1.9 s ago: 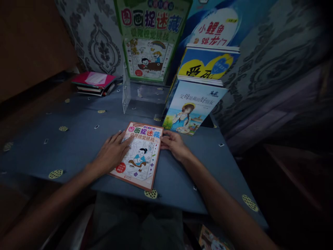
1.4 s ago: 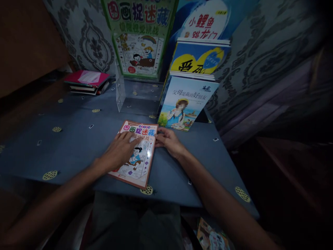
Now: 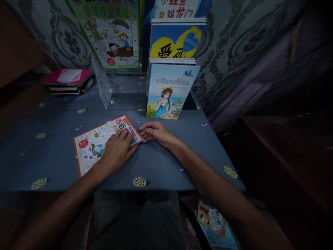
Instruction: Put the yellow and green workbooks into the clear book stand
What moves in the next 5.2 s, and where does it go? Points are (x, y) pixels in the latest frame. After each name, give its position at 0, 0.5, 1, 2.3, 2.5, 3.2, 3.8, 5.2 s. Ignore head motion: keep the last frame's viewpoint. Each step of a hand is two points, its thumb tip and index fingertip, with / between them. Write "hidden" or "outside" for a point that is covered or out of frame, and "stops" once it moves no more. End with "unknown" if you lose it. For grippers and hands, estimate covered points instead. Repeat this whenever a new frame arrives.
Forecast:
orange-bordered picture workbook: (106, 144) (107, 143) (107, 143) (107, 143) (107, 143) (107, 141) (100, 142) (98, 141)
left hand: (135, 144)/(133, 140) (134, 142)/(134, 141) (134, 141)/(135, 140) (135, 146)/(134, 142) (135, 146)/(134, 144) (118, 158)/(121, 149) (104, 172)/(103, 157) (104, 167)/(110, 164)
right hand: (142, 132)/(140, 130) (142, 131)/(142, 129) (142, 132)/(141, 131) (143, 133)/(139, 132) (143, 137)/(136, 137) (138, 147)/(135, 147) (126, 120)/(124, 122) (116, 163)/(110, 164)

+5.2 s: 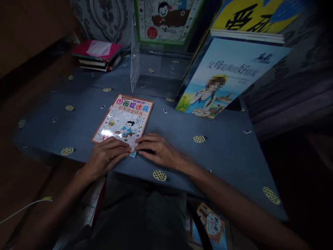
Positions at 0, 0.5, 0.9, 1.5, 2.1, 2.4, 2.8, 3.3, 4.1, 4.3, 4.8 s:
orange-bordered picture workbook: (124, 124) (123, 124) (123, 123) (121, 122) (115, 117) (117, 119) (118, 119) (118, 121) (135, 130) stops
left hand: (128, 153)/(133, 151) (130, 154)/(132, 152) (131, 153)/(134, 149) (128, 152)/(132, 145) (132, 136)/(133, 127) (144, 133)/(144, 125) (147, 131)/(144, 124) (121, 114)/(122, 106) (124, 113)/(122, 110) (124, 113)/(124, 109) (124, 113)/(124, 109)
right hand: (138, 152)/(133, 151) (138, 156)/(134, 156) (138, 155)/(134, 154) (143, 118)/(142, 109) (152, 133)/(145, 124) (158, 128)/(152, 118) (155, 134)/(144, 126) (149, 135)/(146, 127) (154, 119)/(154, 108) (152, 123)/(153, 110) (149, 159)/(143, 123)

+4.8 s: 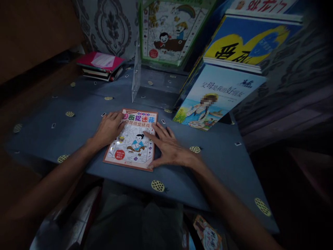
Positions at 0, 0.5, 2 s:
left hand: (125, 122)/(125, 118) (125, 122)/(125, 117) (131, 114)/(135, 111)
right hand: (147, 168)/(143, 132) (147, 175)/(141, 135) (149, 140)/(148, 130)

